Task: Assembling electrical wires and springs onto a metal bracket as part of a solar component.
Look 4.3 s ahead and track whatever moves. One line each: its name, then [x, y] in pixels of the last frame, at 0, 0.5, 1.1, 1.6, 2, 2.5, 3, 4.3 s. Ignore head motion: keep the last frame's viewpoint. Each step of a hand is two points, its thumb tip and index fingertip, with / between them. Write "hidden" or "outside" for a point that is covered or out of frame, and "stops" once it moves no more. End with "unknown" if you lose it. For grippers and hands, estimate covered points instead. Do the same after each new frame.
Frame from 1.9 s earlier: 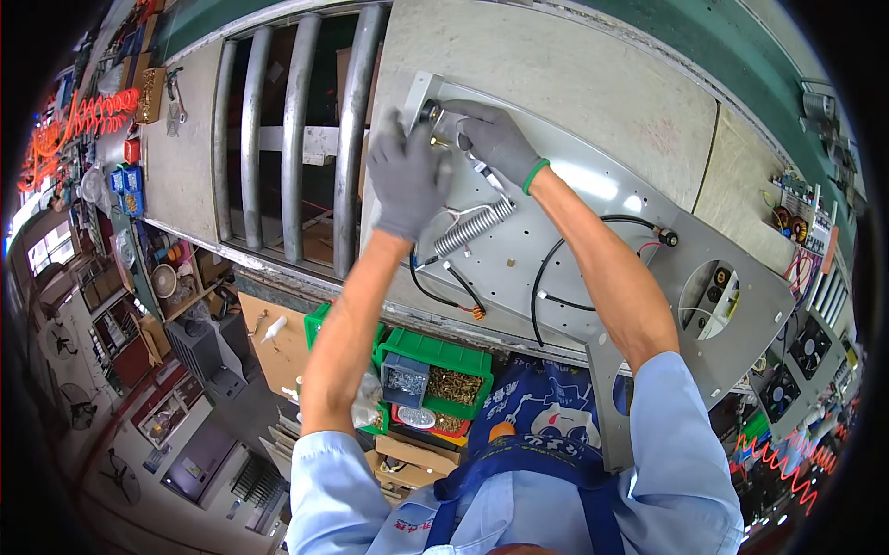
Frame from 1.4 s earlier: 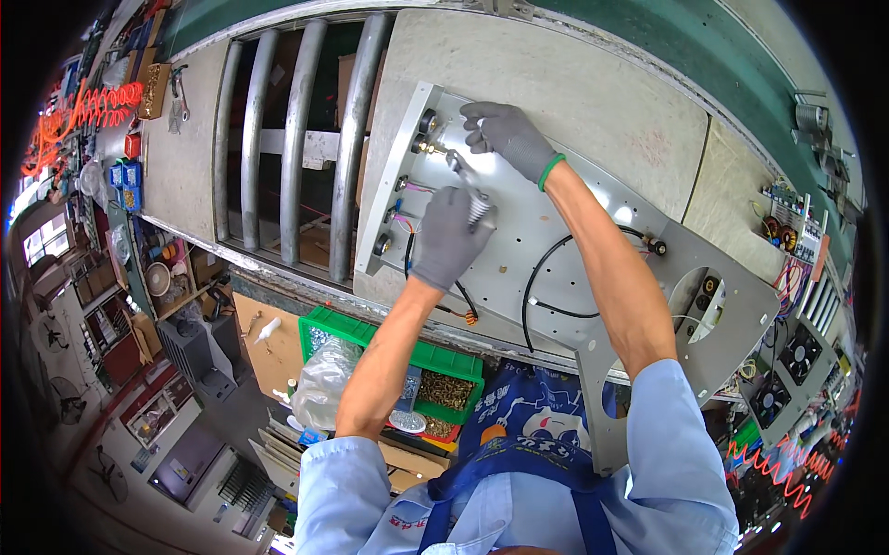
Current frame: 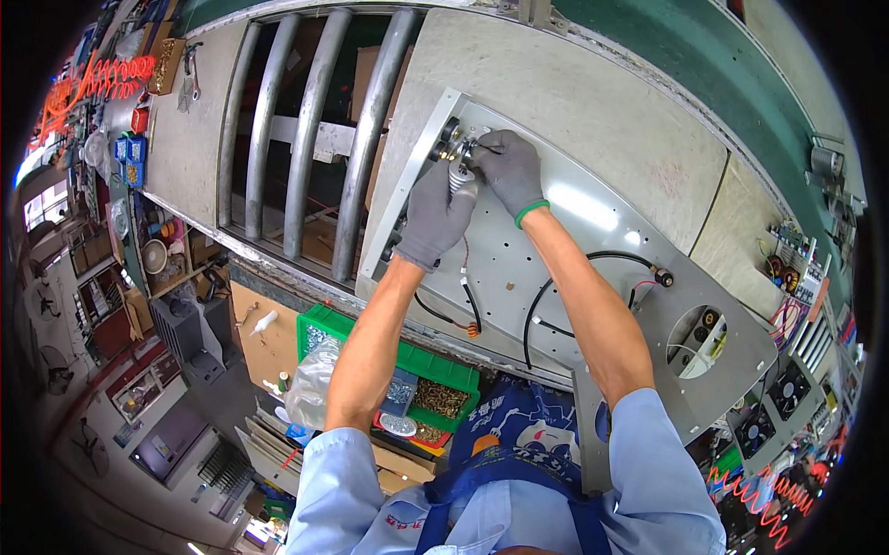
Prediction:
silver coil spring with flat metal tab: [460, 178] [475, 187] [470, 180] [468, 178] [459, 207] [465, 208] [466, 209] [456, 204]
left hand: [472, 185]/[462, 180] [479, 188]/[465, 177] [481, 184]/[460, 171] [482, 183]/[460, 172] [422, 163]/[403, 131] [441, 162]/[443, 141] [437, 160]/[443, 141] [434, 157]/[433, 144]
right hand: [478, 151]/[481, 145] [471, 149]/[468, 144] [467, 143]/[466, 136] [465, 137]/[463, 129] [467, 141]/[465, 131] [472, 140]/[471, 131] [470, 140]/[468, 130] [467, 136]/[463, 130]

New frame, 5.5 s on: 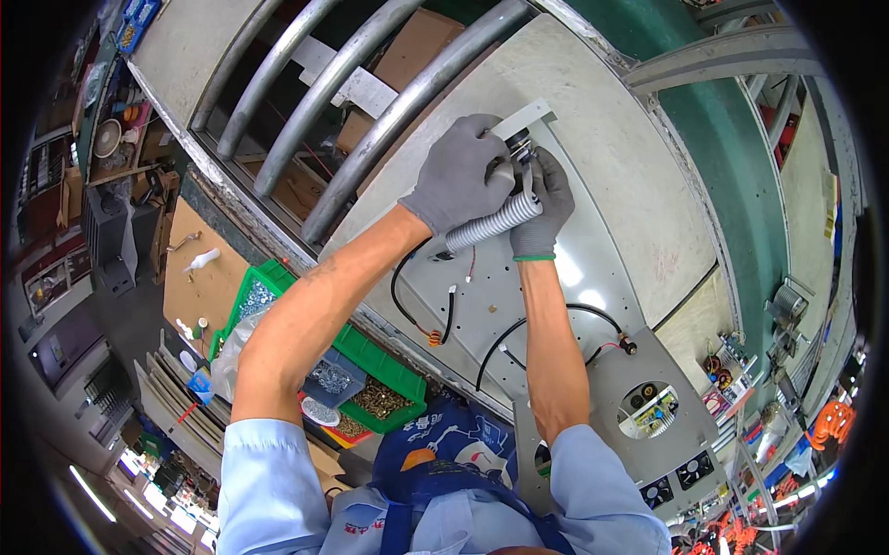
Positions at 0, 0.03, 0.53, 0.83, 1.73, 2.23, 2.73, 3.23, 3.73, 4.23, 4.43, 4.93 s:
silver coil spring with flat metal tab: [495, 223] [495, 224] [501, 228] [499, 228] [507, 219] [522, 223] [524, 224] [520, 221] [521, 219] [519, 218] [518, 215] [524, 220]
left hand: [501, 168]/[500, 157] [501, 169]/[501, 157] [503, 177]/[504, 161] [505, 178]/[504, 163] [500, 236]/[493, 206] [525, 235]/[513, 160] [531, 237]/[521, 161] [526, 233]/[516, 163] stops

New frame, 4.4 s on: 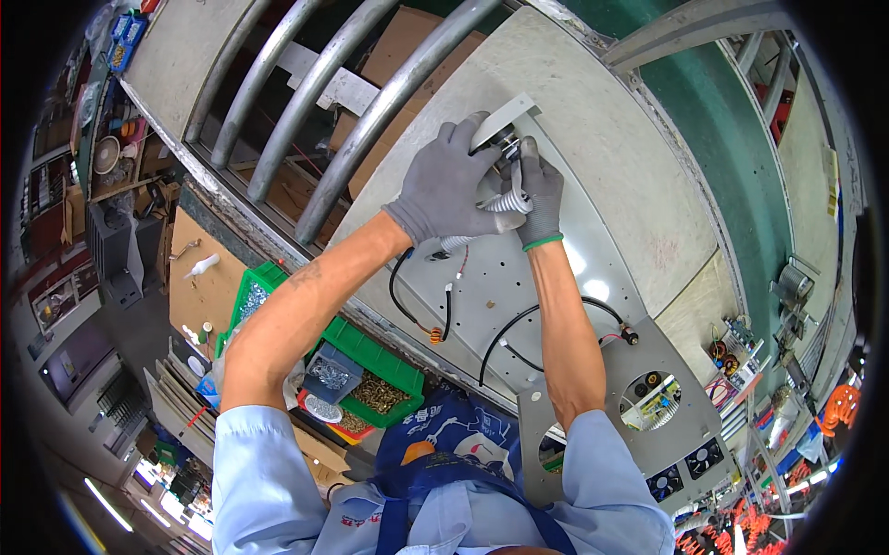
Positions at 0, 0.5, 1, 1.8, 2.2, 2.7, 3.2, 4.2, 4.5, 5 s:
silver coil spring with flat metal tab: [504, 204] [511, 208] [511, 204] [508, 201] [508, 202] [507, 197] [508, 201] [485, 207] [467, 193] [475, 198]
left hand: [510, 217]/[497, 152] [515, 216]/[499, 153] [523, 215]/[494, 158] [517, 215]/[495, 155] [518, 216]/[498, 156] [518, 213]/[495, 154] [517, 215]/[497, 153] [473, 227]/[473, 192] [459, 214]/[466, 179] [462, 218]/[463, 185]
right hand: [526, 142]/[508, 151] [525, 155]/[512, 152] [533, 153]/[522, 148] [529, 143]/[510, 156] [526, 147]/[513, 151] [520, 146]/[511, 147] [525, 148]/[508, 154] [519, 147]/[508, 144] [513, 153]/[507, 150] [511, 159]/[508, 162]

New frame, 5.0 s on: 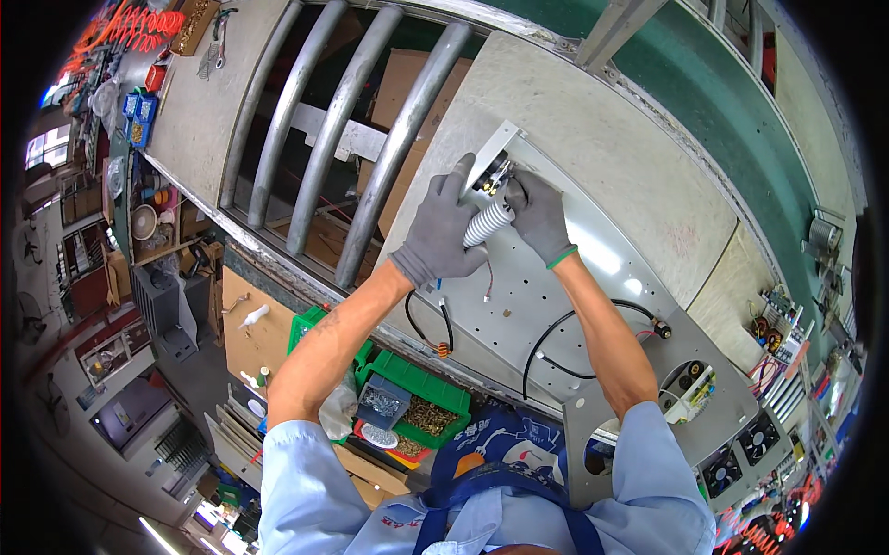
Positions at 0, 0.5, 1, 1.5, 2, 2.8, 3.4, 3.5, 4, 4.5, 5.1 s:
silver coil spring with flat metal tab: [486, 223] [502, 217] [495, 227] [497, 230] [499, 225] [484, 227] [493, 231] stops
left hand: [476, 244]/[472, 214] [492, 237]/[495, 182] [488, 242]/[491, 205] [488, 244]/[486, 212] [492, 239]/[487, 207] [485, 238]/[484, 202] [499, 240]/[492, 174] [500, 241]/[492, 174] [509, 247]/[495, 177] stops
right hand: [512, 180]/[511, 183] [520, 182]/[516, 173] [520, 183]/[520, 166] [521, 180]/[517, 165] [517, 178]/[517, 169] [508, 180]/[504, 165] [513, 179]/[514, 159] [512, 180]/[515, 161] [517, 181]/[521, 163] [519, 179]/[521, 168] [517, 183]/[516, 171]

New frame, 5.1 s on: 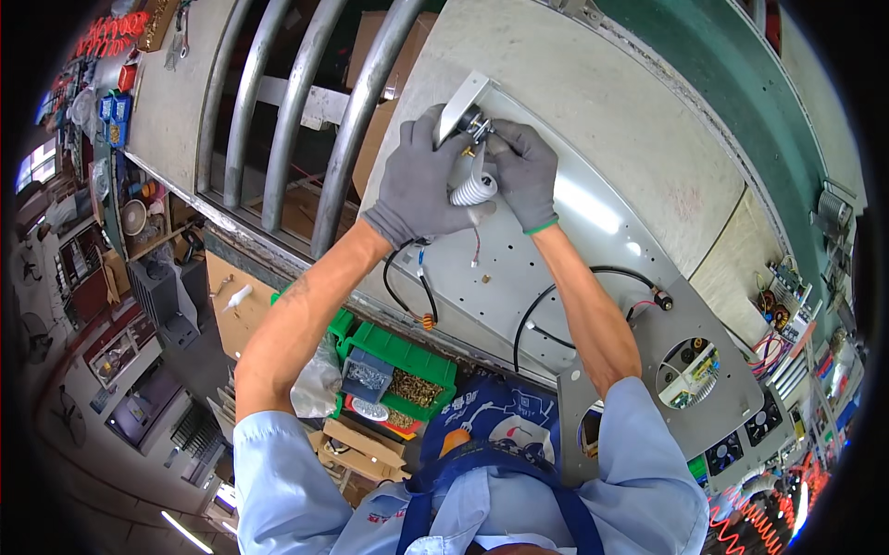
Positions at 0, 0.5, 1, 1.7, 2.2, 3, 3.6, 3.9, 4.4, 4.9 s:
left hand: [484, 208]/[469, 133] [477, 207]/[467, 136] [478, 207]/[468, 140] [479, 208]/[467, 139] [483, 207]/[467, 139] [488, 206]/[469, 139] [487, 205]/[469, 140] [487, 204]/[469, 139] [481, 202]/[464, 137] [485, 203]/[468, 152]
right hand: [492, 138]/[491, 126] [491, 130]/[483, 133] [495, 126]/[486, 151] [493, 127]/[485, 148] [498, 128]/[489, 155] [502, 134]/[500, 123] [496, 128]/[490, 146] [497, 125]/[491, 151] [494, 121]/[486, 145] [502, 130]/[488, 132]

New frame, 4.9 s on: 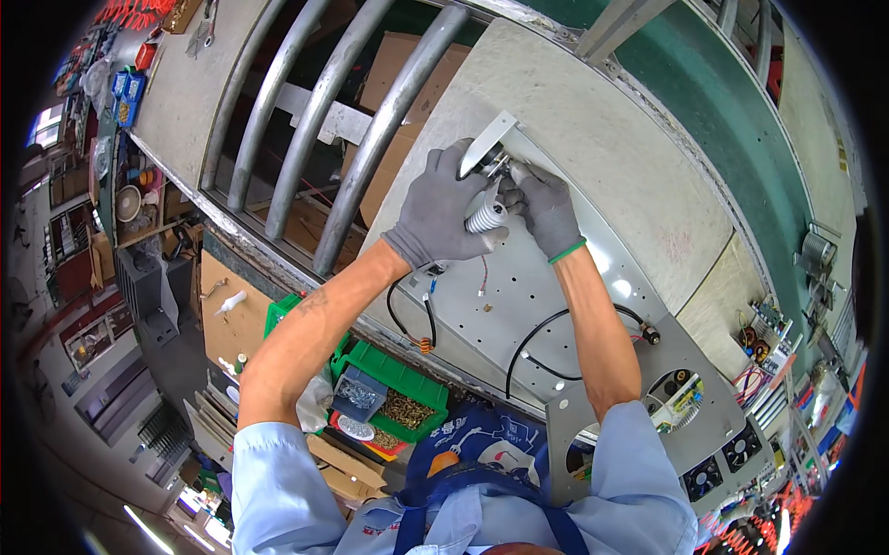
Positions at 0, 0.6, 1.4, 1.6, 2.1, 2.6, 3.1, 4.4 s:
silver coil spring with flat metal tab: [486, 218] [467, 219] [463, 217] [470, 223] [477, 224] [484, 217] [495, 219] [495, 240]
left hand: [495, 236]/[484, 185] [490, 229]/[472, 189] [481, 233]/[473, 188] [482, 238]/[477, 186] [486, 237]/[481, 187] [491, 236]/[486, 185] [498, 238]/[488, 188] [489, 175]/[472, 135]
right hand: [516, 167]/[502, 168] [500, 176]/[498, 164] [497, 175]/[497, 158] [498, 175]/[500, 159] [503, 168]/[502, 162] [511, 158]/[497, 177] [516, 156]/[504, 163] [521, 160]/[510, 181]

